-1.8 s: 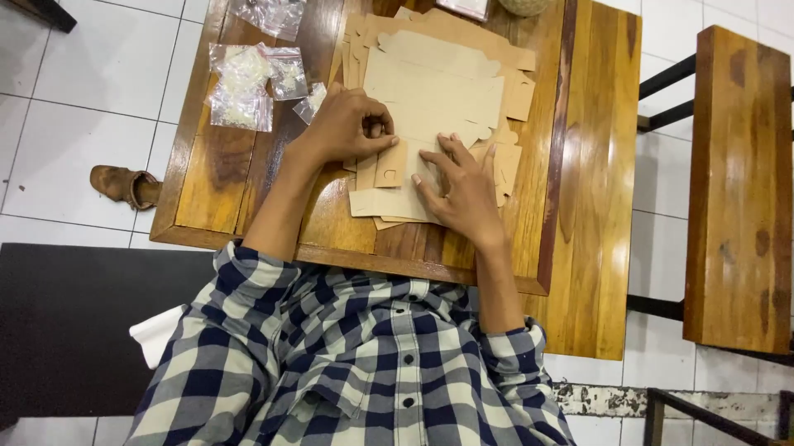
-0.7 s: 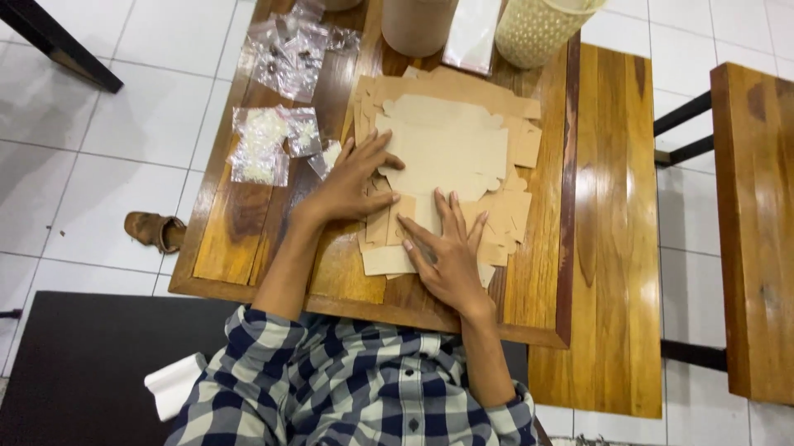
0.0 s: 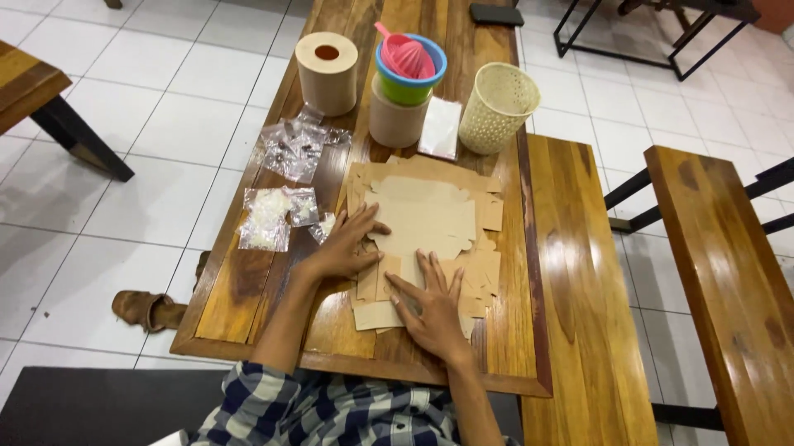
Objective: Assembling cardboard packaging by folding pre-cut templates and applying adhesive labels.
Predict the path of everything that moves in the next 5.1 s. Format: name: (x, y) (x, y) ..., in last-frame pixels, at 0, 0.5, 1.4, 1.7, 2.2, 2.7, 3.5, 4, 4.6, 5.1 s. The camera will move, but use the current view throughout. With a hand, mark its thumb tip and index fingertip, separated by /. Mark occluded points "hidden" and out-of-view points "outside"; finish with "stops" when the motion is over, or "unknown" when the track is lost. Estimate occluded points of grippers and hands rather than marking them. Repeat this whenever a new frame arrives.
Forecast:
left hand: (383, 261)/(390, 234) (385, 279)/(391, 236) (386, 279)/(393, 236) (385, 276)/(392, 234) (388, 278)/(393, 235) (387, 292)/(396, 235) (384, 277)/(394, 231) (388, 267)/(394, 230) (389, 293)/(395, 230) (388, 279)/(395, 230)
right hand: (391, 298)/(385, 277) (392, 297)/(386, 276) (393, 295)/(388, 277) (393, 296)/(388, 277) (395, 293)/(388, 276) (395, 296)/(389, 278) (405, 279)/(398, 267) (403, 270)/(396, 261) stops

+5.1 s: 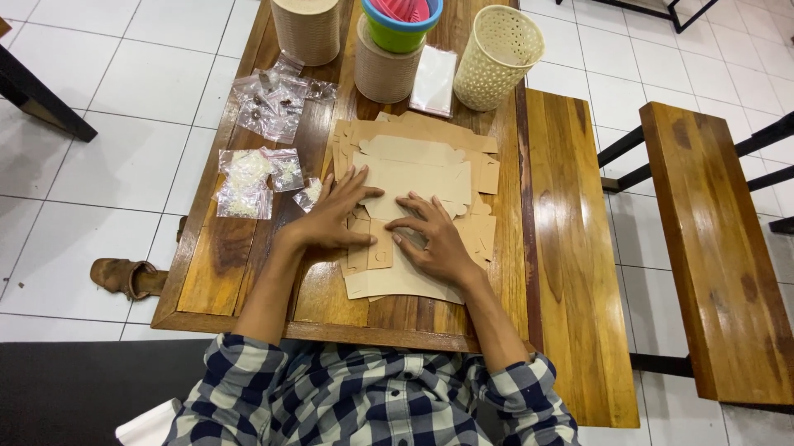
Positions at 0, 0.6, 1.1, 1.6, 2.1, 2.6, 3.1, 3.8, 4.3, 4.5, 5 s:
left hand: (376, 249)/(383, 197) (377, 233)/(385, 197) (379, 264)/(385, 196) (377, 253)/(384, 197) (372, 229)/(383, 197) (374, 247)/(383, 196) (374, 256)/(385, 197) (375, 257)/(387, 194) (373, 234)/(384, 196) (373, 227)/(385, 196) (368, 261)/(387, 219)
right hand: (392, 237)/(386, 229) (393, 237)/(386, 227) (393, 237)/(386, 228) (393, 238)/(386, 229) (392, 238)/(386, 229) (394, 235)/(388, 229) (384, 303)/(358, 262) (520, 424)/(383, 356) (462, 227)/(435, 211) (470, 241)/(436, 215) (454, 245)/(440, 231)

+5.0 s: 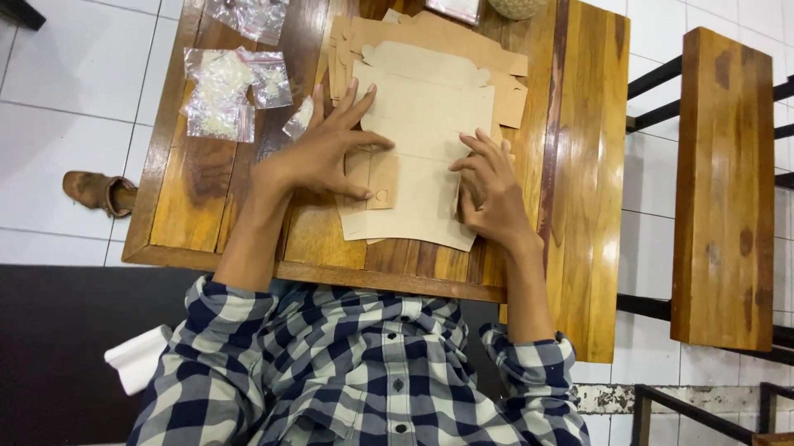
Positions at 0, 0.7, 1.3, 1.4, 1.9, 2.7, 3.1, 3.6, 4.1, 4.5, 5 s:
die-cut cardboard box template: (421, 145) (463, 153) (410, 173) (411, 172) (410, 162) (402, 159) stops
left hand: (367, 200)/(391, 152) (385, 131)/(374, 122) (371, 139)/(358, 81) (397, 158)/(398, 111) (444, 157)/(429, 98) (432, 167)/(444, 131) stops
right hand: (465, 188)/(452, 171) (543, 170)/(552, 166) (475, 156)/(478, 152) (480, 151)/(481, 149) (462, 132)/(455, 128) (434, 172)/(465, 84) (442, 132)/(471, 85) (442, 137)/(472, 84) (437, 174)/(469, 84) (439, 169)/(470, 83) (440, 135)/(472, 83)

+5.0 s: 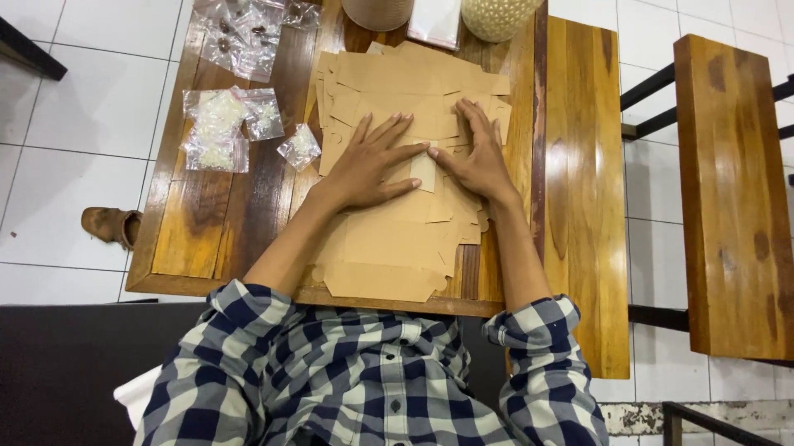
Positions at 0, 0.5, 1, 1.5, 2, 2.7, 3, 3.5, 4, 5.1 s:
right hand: (428, 154)/(456, 103) (433, 138)/(455, 105) (428, 173)/(451, 106) (425, 194)/(454, 104) (429, 158)/(458, 103) (430, 166)/(455, 104) (427, 195)/(452, 104) (428, 178)/(452, 103) (433, 150)/(451, 107) (427, 194)/(453, 106)

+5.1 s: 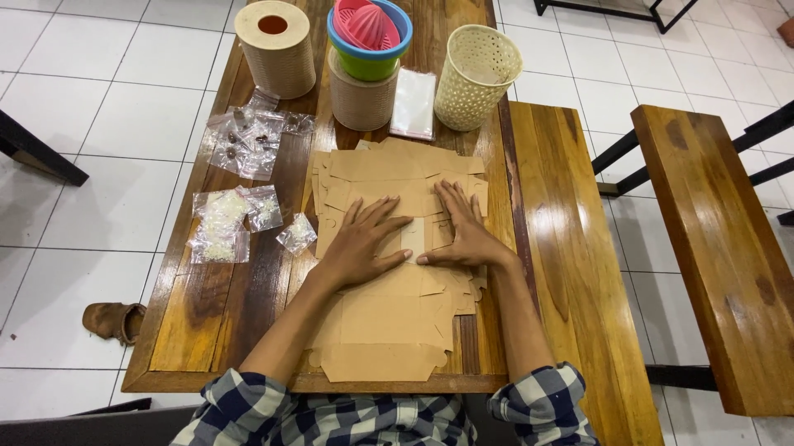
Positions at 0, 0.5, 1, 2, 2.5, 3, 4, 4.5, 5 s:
left hand: (409, 255)/(410, 222) (410, 255)/(411, 222) (409, 255)/(412, 222) (410, 256)/(412, 222) (410, 255)/(411, 222) (410, 256)/(411, 222) (335, 219)/(333, 201) (323, 240)/(312, 227) (325, 237)/(314, 227)
right hand: (416, 267)/(433, 186) (416, 231)/(433, 184) (418, 227)/(433, 185) (415, 241)/(430, 187) (419, 219)/(433, 188) (416, 249)/(433, 187) (418, 236)/(434, 187) (422, 220)/(437, 187) (417, 237)/(433, 186)

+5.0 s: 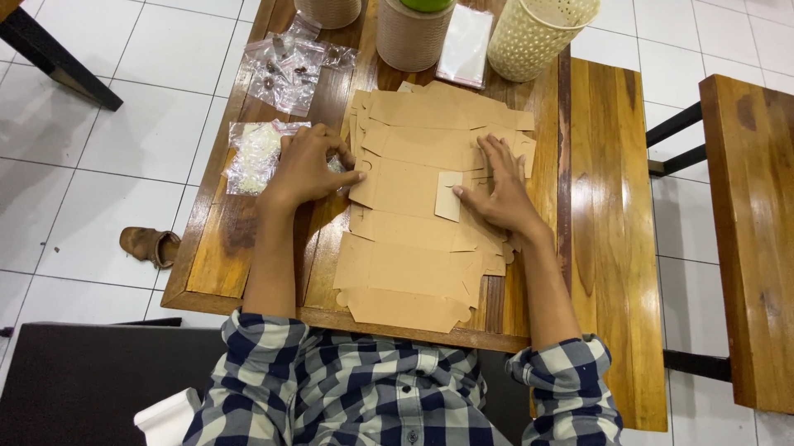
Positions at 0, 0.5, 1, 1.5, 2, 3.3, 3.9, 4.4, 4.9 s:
left hand: (358, 182)/(349, 170) (382, 181)/(386, 173) (382, 180)/(383, 155) (379, 168)/(380, 147) (375, 188)/(375, 157) (377, 185)/(376, 158) (374, 165)/(375, 153) (373, 180)/(375, 156) (375, 198)/(374, 161)
right hand: (454, 192)/(477, 139) (454, 206)/(429, 154) (430, 213)/(398, 199) stops

